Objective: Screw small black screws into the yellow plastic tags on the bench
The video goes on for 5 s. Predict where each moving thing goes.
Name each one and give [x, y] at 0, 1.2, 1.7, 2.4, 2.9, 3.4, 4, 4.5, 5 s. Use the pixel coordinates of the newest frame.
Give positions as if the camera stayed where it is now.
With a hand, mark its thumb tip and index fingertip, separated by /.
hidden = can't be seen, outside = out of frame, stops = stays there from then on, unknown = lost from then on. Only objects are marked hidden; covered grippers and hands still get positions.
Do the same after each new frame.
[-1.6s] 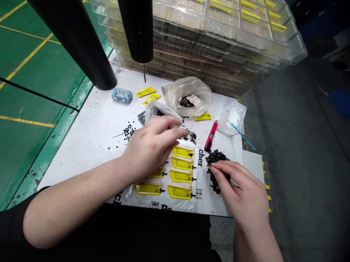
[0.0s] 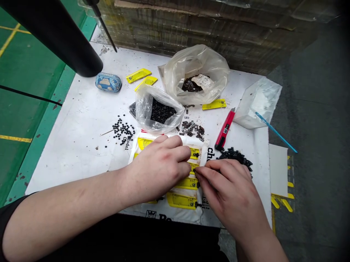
small black screw: hidden hidden hidden hidden hidden [201, 137] [203, 135] [202, 167] [214, 189]
left hand: [189, 169]/[182, 171] [191, 174]/[195, 172] [191, 175]/[192, 172] [189, 176]/[188, 173] [187, 177]/[187, 174] [185, 177]/[184, 175] [188, 173]/[188, 174] [201, 175]/[206, 164] [202, 195]/[220, 176]
right hand: [201, 176]/[197, 171] [211, 178]/[208, 172] [207, 173]/[204, 171] [204, 181]/[197, 174] [208, 149]/[207, 143] [205, 137]/[205, 139] [207, 138]/[206, 139] [200, 175]/[198, 169] [220, 205]/[217, 197]

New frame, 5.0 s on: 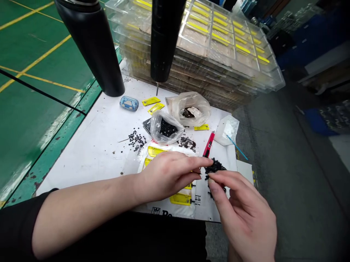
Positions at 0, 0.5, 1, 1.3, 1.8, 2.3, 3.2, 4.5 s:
small black screw: [208, 175] [208, 180] [209, 185] [209, 188] [202, 182] stops
left hand: [203, 177]/[212, 165] [201, 188]/[228, 177] [200, 192]/[225, 183] [215, 193]/[209, 193] [209, 184]/[203, 186] [201, 184]/[202, 180] [202, 185]/[201, 186] [206, 181]/[198, 186]
right hand: [211, 185]/[210, 178] [205, 190]/[205, 183] [207, 190]/[205, 185] [210, 190]/[212, 188] [201, 189]/[205, 181] [208, 184]/[206, 175] [203, 184]/[202, 186] [204, 187]/[203, 182]

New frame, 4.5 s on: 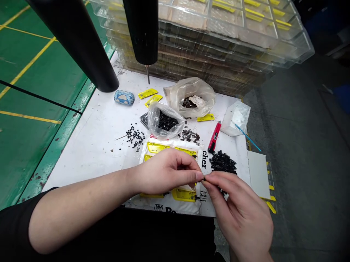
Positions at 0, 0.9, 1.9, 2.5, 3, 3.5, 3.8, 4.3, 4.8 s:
small black screw: [203, 178] [193, 181] [194, 181] [194, 181] [196, 179] [197, 180] [197, 180] hidden hidden
left hand: [209, 178]/[200, 184] [186, 184]/[182, 185] [186, 184]/[182, 185] [187, 184]/[181, 185] [190, 185]/[187, 184] [189, 185]/[191, 183] [189, 184]/[191, 182] [188, 185]/[190, 182] [186, 186]/[185, 185]
right hand: [208, 184]/[206, 179] [200, 187]/[196, 181] [200, 188]/[195, 181] [199, 188]/[195, 181] [200, 189]/[196, 180] [210, 186]/[207, 178] [205, 184]/[202, 180] [202, 184]/[199, 181] [208, 176]/[204, 170]

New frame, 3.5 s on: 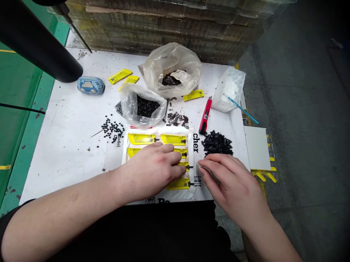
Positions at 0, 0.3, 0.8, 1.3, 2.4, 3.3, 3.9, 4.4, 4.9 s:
small black screw: hidden hidden hidden hidden [163, 124] [171, 180] [177, 184] [179, 191] [178, 190]
left hand: [179, 173]/[182, 170] [179, 173]/[182, 170] [178, 173]/[182, 169] [176, 174]/[176, 174] [182, 173]/[177, 174] [187, 171]/[187, 177] [184, 179]/[185, 179] [175, 184]/[170, 191] [175, 184]/[170, 191]
right hand: [201, 171]/[198, 163] [196, 170]/[193, 166] [194, 170]/[189, 168] [198, 161]/[193, 155] [182, 124]/[182, 124] [198, 177]/[187, 170] [199, 182]/[191, 175] [195, 189]/[188, 185] [194, 189]/[186, 185]

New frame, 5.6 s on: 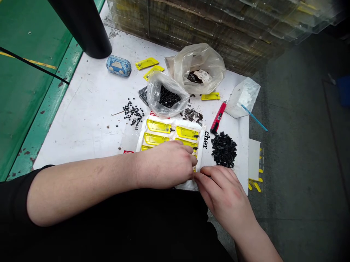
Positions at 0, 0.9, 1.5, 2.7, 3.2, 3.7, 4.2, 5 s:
left hand: [185, 173]/[179, 177] [190, 178]/[182, 177] [187, 179]/[183, 179] [188, 175]/[183, 174] [155, 111]/[154, 114] [167, 108]/[164, 113] [171, 109]/[168, 114] [179, 119]/[177, 119]
right hand: [200, 180]/[194, 175] [204, 178]/[199, 175] [201, 184]/[195, 177] [186, 120]/[185, 119] [185, 118]/[185, 118] [186, 120]/[187, 119] [185, 123]/[185, 122] [184, 121]/[183, 121]

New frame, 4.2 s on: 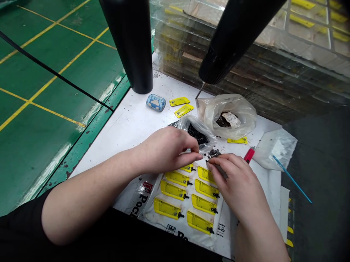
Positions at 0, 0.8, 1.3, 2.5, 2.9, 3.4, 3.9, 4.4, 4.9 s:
small black screw: [207, 162] [210, 168] [210, 166] [199, 167] [190, 168] stops
left hand: [201, 157]/[195, 158] [210, 172]/[205, 166] [208, 168]/[211, 171] [196, 165]/[192, 169] [182, 164]/[178, 167] stops
right hand: [209, 165]/[209, 163] [214, 172]/[211, 170] [211, 170]/[209, 170] [204, 174]/[202, 168] [194, 173]/[193, 170] [193, 172]/[192, 168] stops

